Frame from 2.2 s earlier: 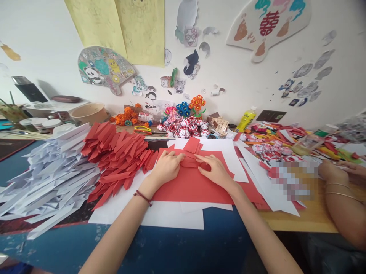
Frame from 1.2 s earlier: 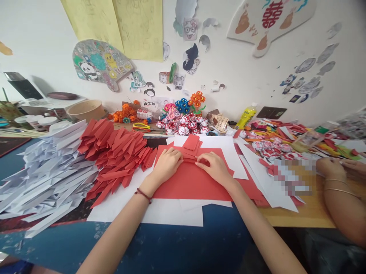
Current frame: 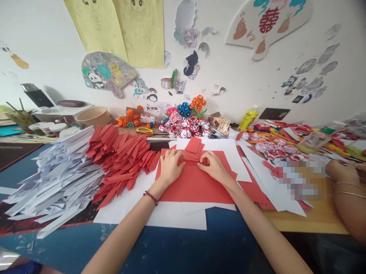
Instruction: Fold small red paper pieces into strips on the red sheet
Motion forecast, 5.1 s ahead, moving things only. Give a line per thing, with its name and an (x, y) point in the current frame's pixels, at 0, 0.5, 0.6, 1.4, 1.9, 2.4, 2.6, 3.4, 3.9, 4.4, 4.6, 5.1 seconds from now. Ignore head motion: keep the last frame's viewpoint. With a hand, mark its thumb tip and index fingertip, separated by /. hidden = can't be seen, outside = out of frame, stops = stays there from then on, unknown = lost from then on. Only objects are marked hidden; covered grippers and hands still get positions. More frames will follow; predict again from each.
folded red paper strip: (192, 161) (192, 160) (192, 161) (192, 161) (192, 161) (191, 160) (193, 160) (195, 161) (193, 164) (197, 157) (193, 158) (106, 147)
left hand: (183, 162)/(185, 159) (180, 163)/(190, 165) (180, 162)/(188, 165) (186, 162)/(189, 162) (191, 161)/(187, 162) (186, 161)/(186, 162) (185, 162)/(185, 165) (188, 163)/(187, 166) (191, 166)/(190, 168) (189, 161)/(194, 155) (185, 163)/(189, 160) (110, 140)/(110, 144)
right hand: (199, 163)/(202, 163) (201, 163)/(203, 160) (201, 163)/(203, 160) (200, 163)/(196, 163) (195, 162)/(197, 163) (198, 162)/(196, 163) (200, 162)/(198, 165) (200, 163)/(199, 165) (196, 166)/(196, 169) (204, 155)/(200, 158) (209, 151)/(202, 152) (210, 153)/(203, 155)

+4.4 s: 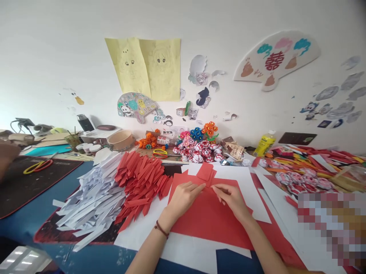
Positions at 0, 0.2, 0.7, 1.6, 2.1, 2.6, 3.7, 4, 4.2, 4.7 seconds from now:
folded red paper strip: (208, 188) (204, 190) (132, 175) hidden hidden (171, 192) (179, 189) (133, 183) (132, 177) hidden
left hand: (200, 193)/(205, 186) (196, 196)/(200, 192) (135, 170)/(134, 172) (138, 203)/(142, 199) (135, 204)/(140, 203) (176, 208)/(184, 208) (166, 200)/(169, 196) (138, 177)/(136, 176) (136, 173)/(135, 172) (188, 177)/(188, 175)
right hand: (214, 187)/(211, 189) (219, 186)/(213, 183) (221, 187)/(215, 187) (216, 191)/(211, 191) (215, 192)/(210, 192) (179, 191)/(169, 191) (190, 179)/(188, 176) (191, 178)/(187, 178) (190, 179)/(187, 179) (225, 168)/(224, 167)

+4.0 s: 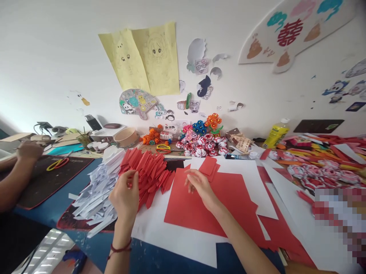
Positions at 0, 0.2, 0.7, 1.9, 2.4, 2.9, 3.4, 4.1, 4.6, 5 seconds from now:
left hand: (137, 174)/(135, 172) (136, 169)/(134, 168) (187, 172)/(188, 170) (198, 158)/(200, 161) (203, 165)/(204, 160) (203, 171)/(209, 162) (208, 167)/(209, 167) (212, 173)/(209, 171) (205, 164)/(206, 164) (206, 165)/(205, 164)
right hand: (188, 174)/(186, 174) (188, 175)/(186, 174) (227, 163)/(227, 162) (215, 160)/(215, 160) (210, 164)/(211, 170) (212, 164)/(211, 167) (212, 165)/(212, 171) (211, 166)/(211, 167) (207, 169)/(206, 169) (207, 168)/(207, 167)

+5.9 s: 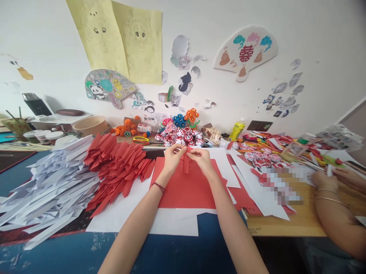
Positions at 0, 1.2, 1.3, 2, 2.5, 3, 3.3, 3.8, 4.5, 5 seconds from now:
small red paper piece: (187, 155) (191, 155) (191, 155) (192, 154) (195, 154) (196, 151) (194, 150) (194, 149) (190, 149) (189, 151)
left hand: (186, 148)/(186, 150) (192, 151)/(189, 156) (193, 151)/(189, 157) (193, 152)/(189, 159) (194, 154)/(189, 161) (194, 154)/(190, 160) (195, 154)/(192, 160) (197, 157)/(197, 160) (189, 150)/(188, 152) (183, 148)/(183, 149)
right hand: (188, 153)/(189, 155) (193, 150)/(196, 155) (193, 150)/(196, 155) (197, 147)/(199, 152) (200, 146)/(202, 151) (202, 144)/(203, 148) (197, 145)/(194, 142) (197, 146)/(194, 142) (191, 150)/(191, 145) (188, 151)/(188, 147)

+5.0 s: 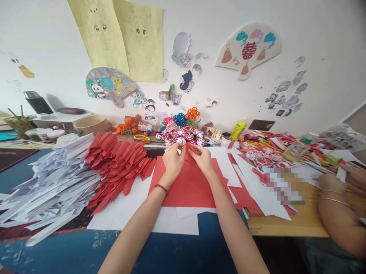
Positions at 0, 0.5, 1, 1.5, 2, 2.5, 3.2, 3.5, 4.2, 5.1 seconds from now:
small red paper piece: (189, 150) (189, 150) (188, 150) (189, 151) (189, 152) (189, 152) (190, 151) (189, 151) (189, 148) (192, 143)
left hand: (184, 147)/(184, 148) (186, 146)/(186, 147) (187, 144)/(187, 147) (187, 146)/(186, 148) (186, 147)/(186, 149) (185, 146)/(185, 148) (185, 147)/(185, 150) (184, 148)/(184, 153) (180, 144)/(181, 145) (189, 153)/(189, 153)
right hand: (189, 150)/(189, 145) (189, 149)/(188, 148) (190, 149)/(189, 147) (189, 150)/(187, 147) (188, 150)/(187, 149) (188, 151)/(187, 150) (189, 150)/(188, 150) (189, 150)/(188, 150) (192, 151)/(192, 148) (192, 150)/(191, 154)

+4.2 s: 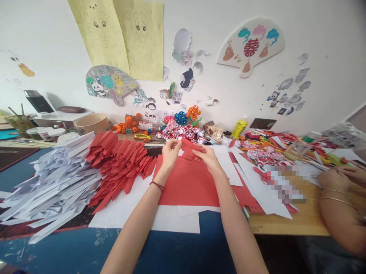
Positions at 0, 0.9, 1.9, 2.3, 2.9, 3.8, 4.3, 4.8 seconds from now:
small red paper piece: (190, 147) (193, 141) (188, 142) (190, 142) (191, 142) (193, 141) (196, 141) (197, 141)
left hand: (182, 142)/(182, 144) (191, 152)/(190, 152) (187, 151)/(187, 150) (188, 150)/(186, 150) (187, 150)/(186, 154) (188, 149)/(187, 152) stops

